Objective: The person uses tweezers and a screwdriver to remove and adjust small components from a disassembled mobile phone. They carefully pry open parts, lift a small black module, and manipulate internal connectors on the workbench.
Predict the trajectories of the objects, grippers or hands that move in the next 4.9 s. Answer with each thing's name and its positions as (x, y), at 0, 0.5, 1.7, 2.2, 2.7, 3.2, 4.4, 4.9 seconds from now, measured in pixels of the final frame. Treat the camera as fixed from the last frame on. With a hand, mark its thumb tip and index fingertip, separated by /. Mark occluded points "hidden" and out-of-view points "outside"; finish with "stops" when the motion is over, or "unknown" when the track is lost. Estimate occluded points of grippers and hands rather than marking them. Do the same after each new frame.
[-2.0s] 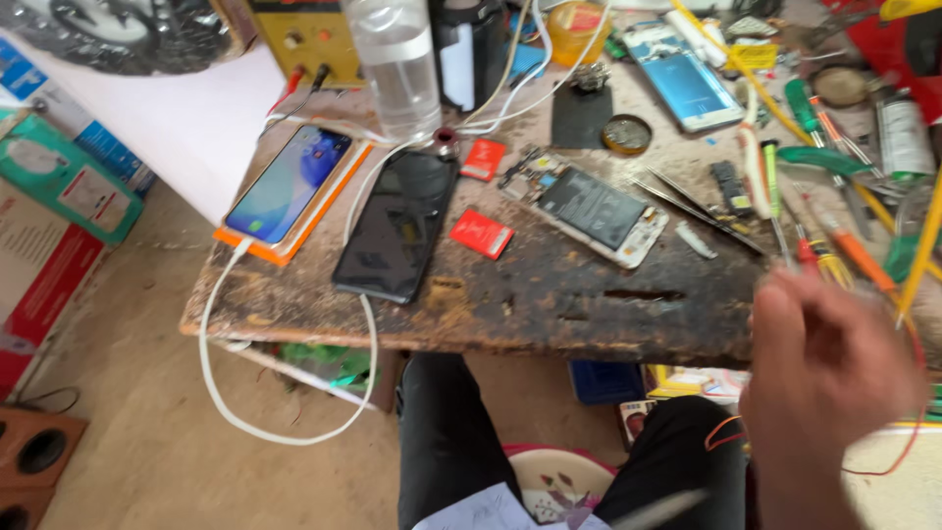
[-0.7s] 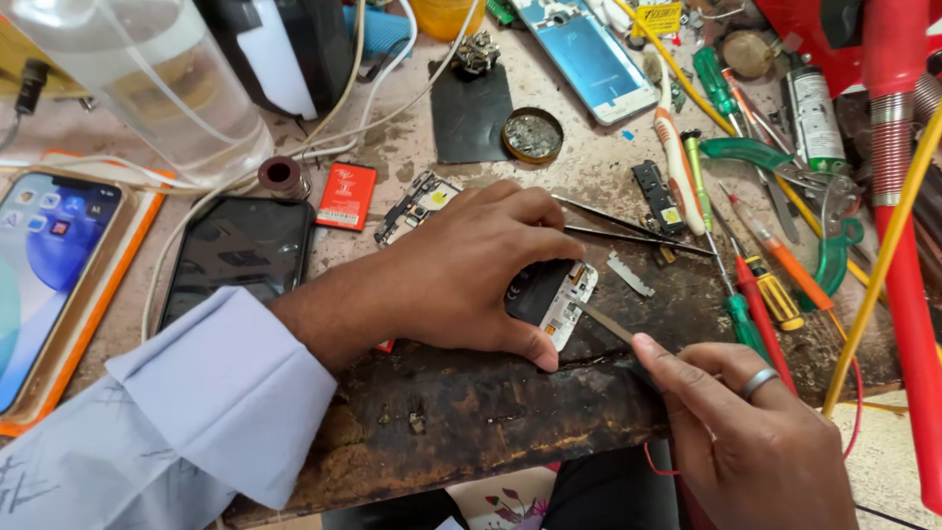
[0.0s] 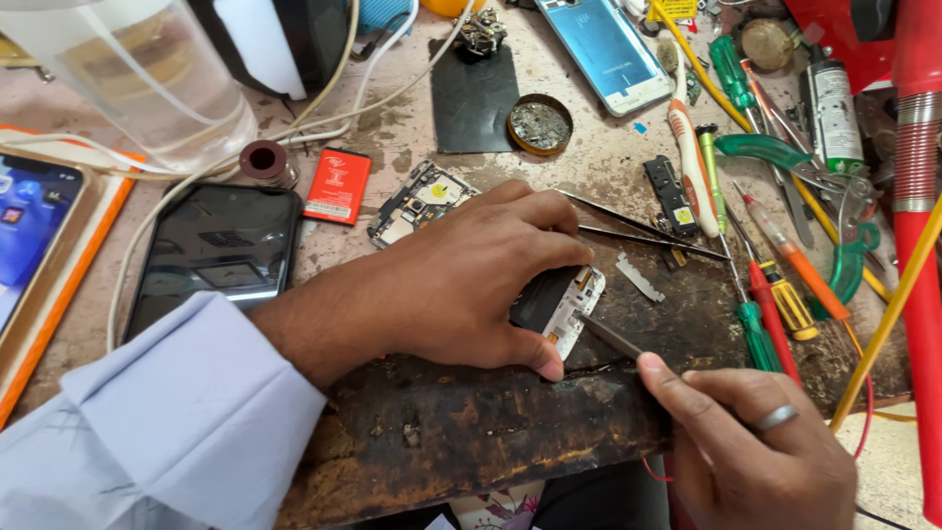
disassembled white phone: (493, 265) (500, 268) (506, 279) (496, 277) (503, 280) (508, 269) (506, 266) (495, 269)
flat metal file: (651, 362) (661, 371) (670, 367) (653, 380) (676, 369) (804, 220) (695, 345) (667, 356)
left hand: (550, 381)/(589, 254) (553, 392)/(594, 263) (556, 398)/(599, 266) (555, 396)/(594, 266) (554, 397)/(596, 267) (557, 400)/(582, 338) (549, 394)/(615, 256) (544, 390)/(617, 257)
right hand: (681, 400)/(652, 362) (693, 414)/(652, 368) (675, 393)/(671, 349) (678, 421)/(649, 368) (687, 394)/(672, 348) (786, 244)/(777, 207) (694, 375)/(683, 323) (661, 370)/(650, 328)

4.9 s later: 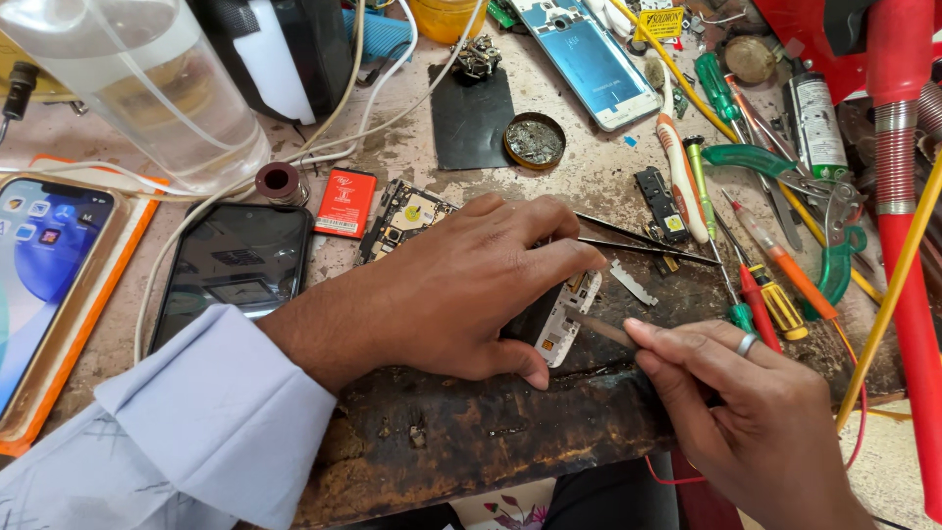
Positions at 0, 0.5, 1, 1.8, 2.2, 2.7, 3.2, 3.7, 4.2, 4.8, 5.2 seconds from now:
flat metal file: (648, 346) (644, 359) (702, 231) (727, 279) stops
small silver razor blade piece: (633, 283) (633, 283) (633, 283) (597, 296) (579, 302) (572, 308) (568, 313) (574, 312) (571, 314) (572, 312) (575, 305)
left hand: (538, 388)/(600, 257) (535, 386)/(598, 258) (548, 393)/(593, 256) (549, 394)/(583, 263) (554, 395)/(578, 272) (555, 383)/(576, 225) (554, 384)/(564, 236) stops
right hand: (650, 364)/(637, 324) (660, 366)/(638, 334) (708, 240)/(699, 209) (632, 297)/(626, 276) (602, 314)/(600, 298) (594, 311)/(589, 302) (587, 315)/(582, 306) (597, 316)/(594, 304) (587, 313)/(585, 301) (589, 313)/(587, 301) (598, 310)/(591, 293)

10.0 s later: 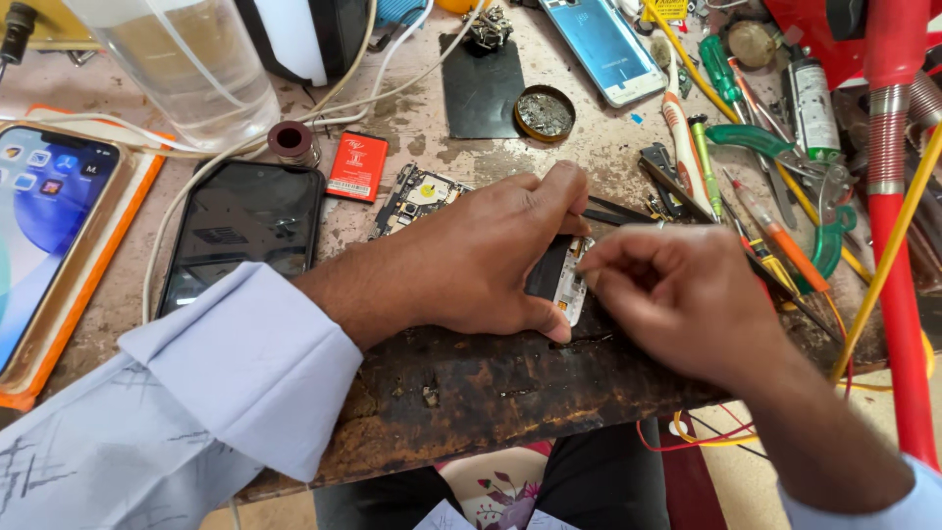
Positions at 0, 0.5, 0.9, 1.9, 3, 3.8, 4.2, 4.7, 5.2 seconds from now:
small silver razor blade piece: (580, 272) (590, 285) (586, 284) (589, 285) (587, 288) (608, 291) (618, 293) (591, 288) (583, 291)
right hand: (599, 280)/(591, 276) (610, 293)/(607, 278) (604, 292)/(603, 279) (604, 286)/(604, 276) (603, 293)/(601, 281) (631, 284)/(627, 261) (632, 301)/(630, 278) (608, 296)/(605, 279) (598, 298)/(599, 287)

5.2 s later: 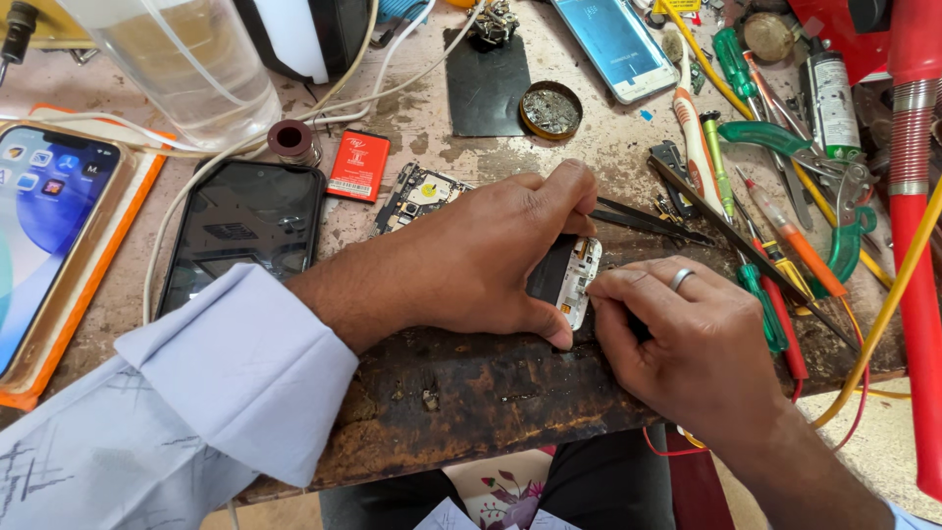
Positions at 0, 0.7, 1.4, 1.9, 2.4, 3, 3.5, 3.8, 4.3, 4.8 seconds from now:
small silver razor blade piece: (587, 293) (591, 285) (592, 288) (589, 276) (588, 277) (664, 273) (597, 280) (591, 276) stops
right hand: (603, 300)/(604, 289) (615, 294)/(612, 283) (601, 291)/(603, 278) (606, 288)/(604, 272) (608, 289)/(604, 270) (682, 280)/(669, 247) (612, 290)/(615, 276) (605, 281)/(608, 270) stops

